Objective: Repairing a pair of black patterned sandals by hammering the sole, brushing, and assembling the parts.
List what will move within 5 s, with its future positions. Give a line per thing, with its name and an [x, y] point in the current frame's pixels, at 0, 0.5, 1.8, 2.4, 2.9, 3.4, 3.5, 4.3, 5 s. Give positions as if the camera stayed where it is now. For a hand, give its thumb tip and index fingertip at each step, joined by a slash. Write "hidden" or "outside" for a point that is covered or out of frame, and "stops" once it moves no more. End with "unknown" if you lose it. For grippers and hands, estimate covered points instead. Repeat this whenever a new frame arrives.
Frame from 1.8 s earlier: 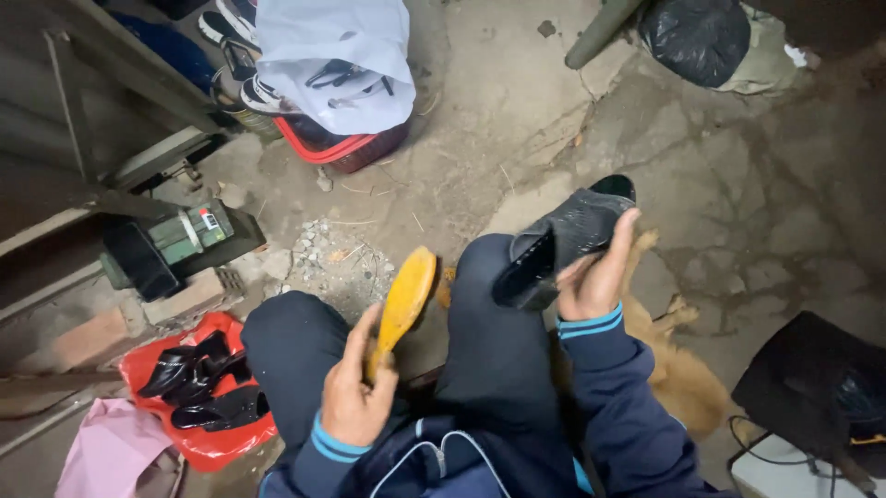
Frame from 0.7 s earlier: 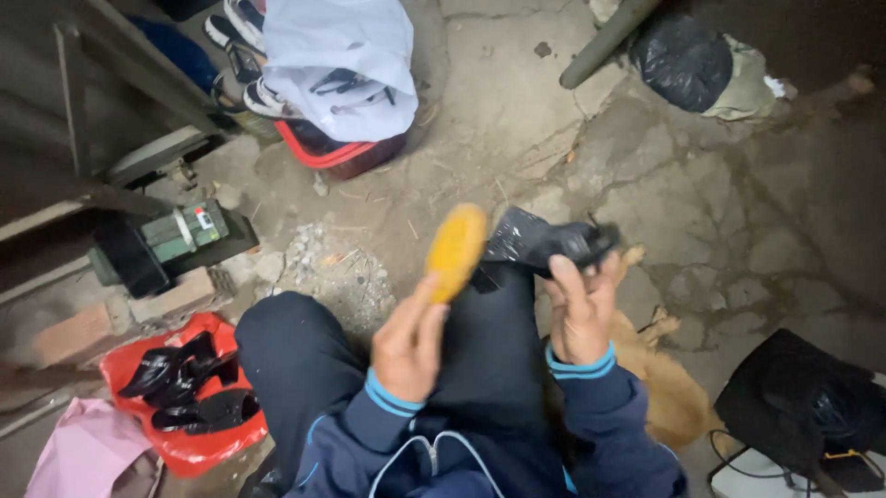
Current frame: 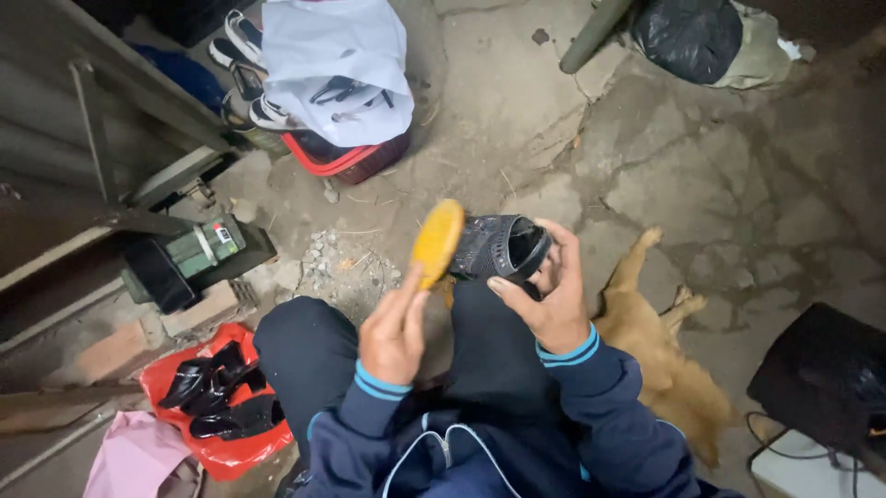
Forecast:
black patterned heeled sandal: [496, 248] [513, 269] [506, 269] [525, 286] [509, 258] [488, 257] [487, 253] [487, 259] [558, 273]
yellow shoe brush: [433, 252] [454, 253] [455, 242] [463, 255] [243, 303] [303, 370] [307, 371] [310, 388] hidden
rubber mallet with wooden handle: hidden hidden hidden hidden hidden [331, 370] [331, 370] [335, 370] [251, 313]
left hand: [427, 302]/[429, 269] [447, 309]/[449, 290] [451, 295]/[454, 275] [430, 296]/[432, 272] [265, 338]/[229, 326] [308, 387]/[313, 385] [313, 387]/[316, 386] [347, 380]/[342, 386] [292, 339]/[280, 342]
right hand: [490, 283]/[536, 223] [521, 311]/[554, 242] [524, 297]/[540, 254] [547, 314]/[560, 275] [549, 279]/[535, 250] [517, 254]/[499, 248] [512, 251]/[498, 246] [527, 251]/[509, 247] [607, 263]/[590, 258]

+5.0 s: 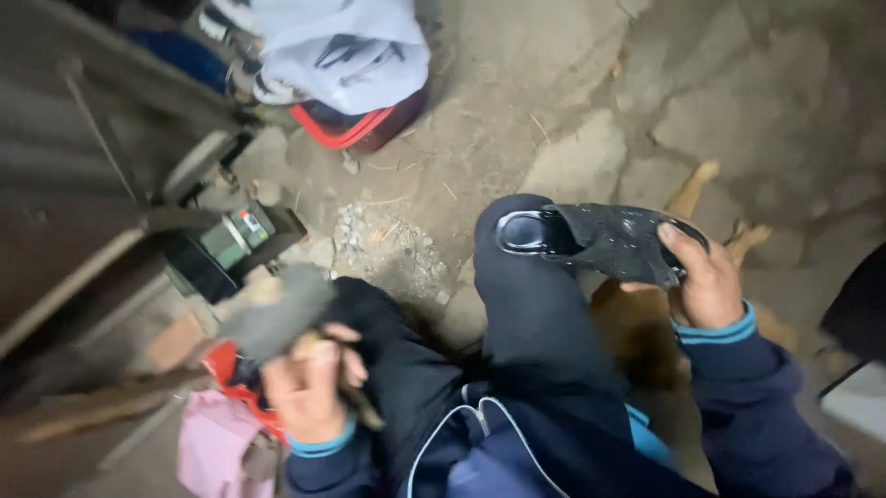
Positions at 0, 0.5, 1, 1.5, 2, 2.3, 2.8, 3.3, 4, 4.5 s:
black patterned heeled sandal: [602, 242] [626, 250] [615, 250] [612, 264] [592, 281] [593, 296] [597, 303] [548, 299] [448, 322] [455, 293]
rubber mallet with wooden handle: [281, 318] [482, 307] [416, 290] [453, 272] [458, 292] [513, 291] [469, 285] [474, 303] [408, 319] [408, 304]
left hand: [325, 340]/[314, 344] [500, 330]/[500, 320] [452, 322]/[438, 354] [473, 304]/[467, 322] [480, 325]/[478, 312] [505, 335]/[506, 325] [492, 326]/[478, 316] [511, 366]/[474, 316] [405, 355]/[418, 377] [404, 327]/[420, 348]
right hand: [661, 229]/[639, 223] [686, 238]/[663, 223] [677, 238]/[653, 217] [662, 254]/[651, 228] [642, 285]/[640, 281] [629, 299]/[627, 262] [634, 316]/[629, 272] [581, 260]/[534, 222] [443, 271]/[435, 326] [445, 270]/[429, 250]

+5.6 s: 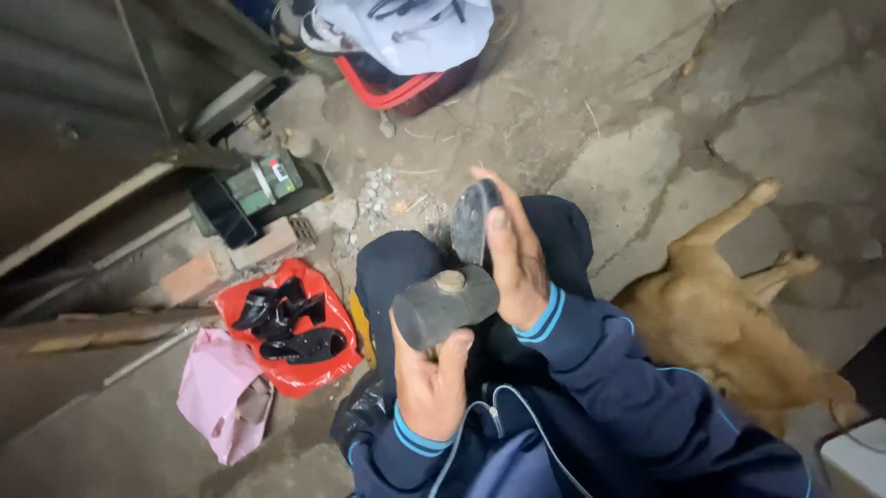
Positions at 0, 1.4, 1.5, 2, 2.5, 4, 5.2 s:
black patterned heeled sandal: [475, 242] [477, 301] [476, 326] [520, 321] [483, 285] [527, 262] [525, 226]
rubber mallet with wooden handle: [444, 310] [445, 333] [438, 296] [458, 340] [463, 337] [451, 305] [482, 295]
left hand: [449, 318]/[412, 274] [463, 352]/[440, 307] [467, 332]/[428, 292] [477, 364]/[462, 331] [489, 365]/[457, 335] [456, 318]/[450, 282] [518, 328]/[469, 295]
right hand: [497, 213]/[473, 175] [500, 331]/[478, 257] [509, 336]/[490, 257] [555, 298]/[533, 251] [513, 296]/[489, 277] [529, 317]/[536, 260] [541, 250]/[548, 204]

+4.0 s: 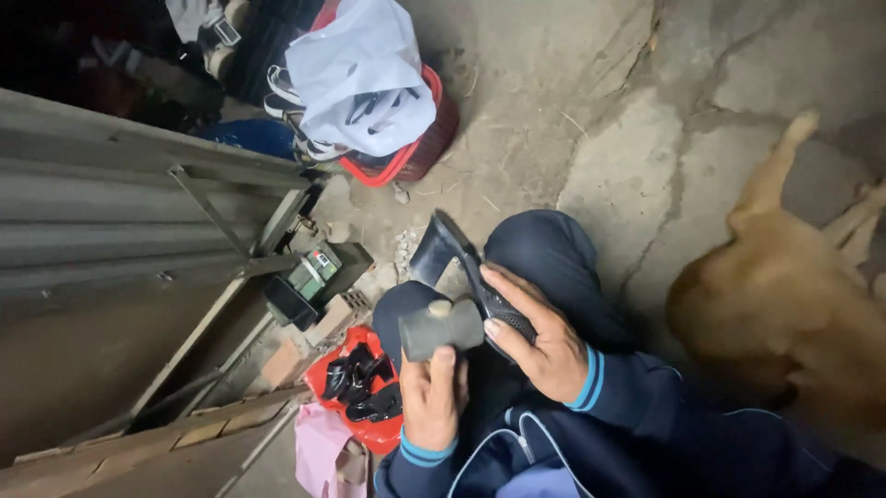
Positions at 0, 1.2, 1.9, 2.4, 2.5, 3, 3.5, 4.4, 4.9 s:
black patterned heeled sandal: [478, 279] [473, 249] [455, 251] [450, 282] [455, 277] [473, 280] [474, 297] [477, 318] [484, 278]
rubber mallet with wooden handle: [440, 332] [434, 316] [436, 362] [428, 341] [428, 342] [425, 338] [436, 327] [433, 327] [449, 323]
left hand: [443, 342]/[439, 312] [468, 337]/[426, 319] [458, 372]/[414, 341] [444, 358]/[402, 334] [452, 359]/[422, 335] [440, 352]/[413, 318] [455, 352]/[430, 319] [460, 349]/[423, 325] [470, 349]/[441, 312]
right hand: [492, 326]/[485, 275] [486, 266]/[490, 225] [488, 246]/[443, 242] [475, 300]/[451, 269] [472, 298]/[456, 255] [494, 295]/[483, 254] [480, 298]/[465, 246] [469, 287]/[461, 246] [476, 258]/[468, 264]

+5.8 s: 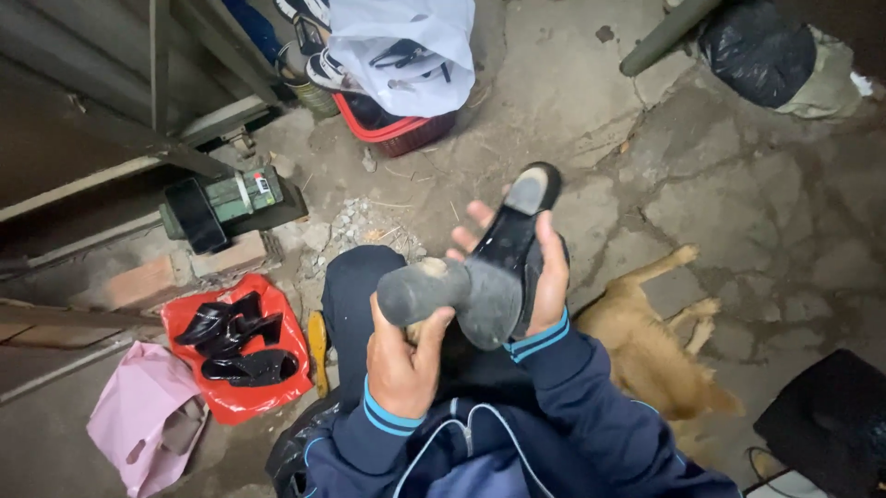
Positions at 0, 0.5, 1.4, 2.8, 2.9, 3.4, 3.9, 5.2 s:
black patterned heeled sandal: [507, 256] [491, 289] [513, 261] [548, 311] [551, 313] [522, 327] [531, 336] [582, 208]
rubber mallet with wooden handle: [422, 293] [434, 320] [394, 290] [486, 263] [474, 254] [491, 243] [510, 277] [498, 236]
left hand: [448, 319]/[415, 292] [449, 338]/[428, 301] [443, 328]/[417, 320] [492, 284]/[481, 245] [483, 277]/[470, 244] [495, 269]/[478, 218] [509, 299]/[490, 244] [502, 261]/[487, 267]
right hand: [548, 215]/[504, 197] [517, 239]/[483, 223] [556, 224]/[558, 222] [541, 276]/[512, 303] [545, 271]/[518, 314] [519, 281]/[514, 308] [509, 309]/[503, 301] [600, 188]/[585, 173]

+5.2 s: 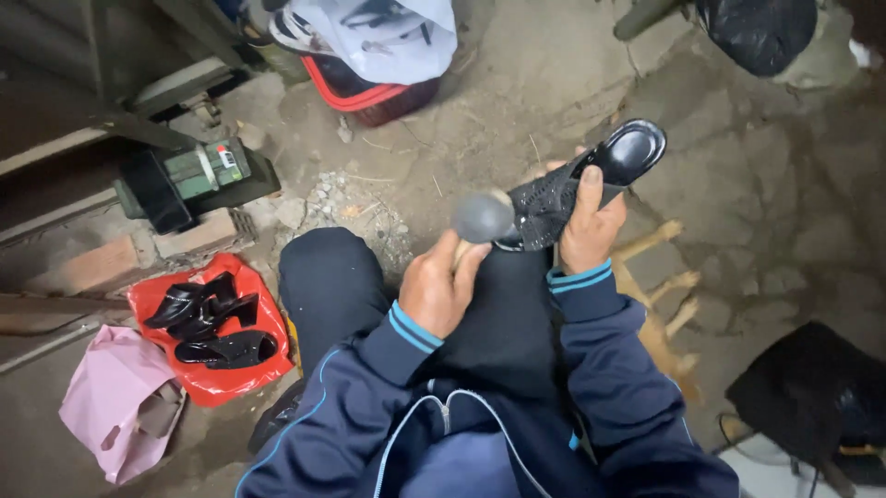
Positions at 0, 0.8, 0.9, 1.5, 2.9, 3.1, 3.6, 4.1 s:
black patterned heeled sandal: [570, 190] [586, 222] [584, 220] [578, 200] [548, 264] [549, 263] [542, 242] [497, 222]
rubber mallet with wooden handle: [482, 220] [499, 234] [500, 238] [496, 235] [494, 269] [493, 265] [493, 262] [279, 302]
left hand: [486, 247]/[470, 253] [492, 266]/[484, 235] [492, 266]/[479, 231] [491, 258]/[478, 220] [487, 304]/[479, 271] [490, 305]/[481, 264] [477, 298]/[475, 286] [293, 340]/[290, 328]
right hand: [590, 168]/[575, 151] [606, 209]/[598, 187] [606, 211]/[599, 189] [676, 229]/[672, 231] [557, 322]/[590, 269] [560, 316]/[589, 266] [550, 297]/[579, 255] [552, 254]/[529, 224]

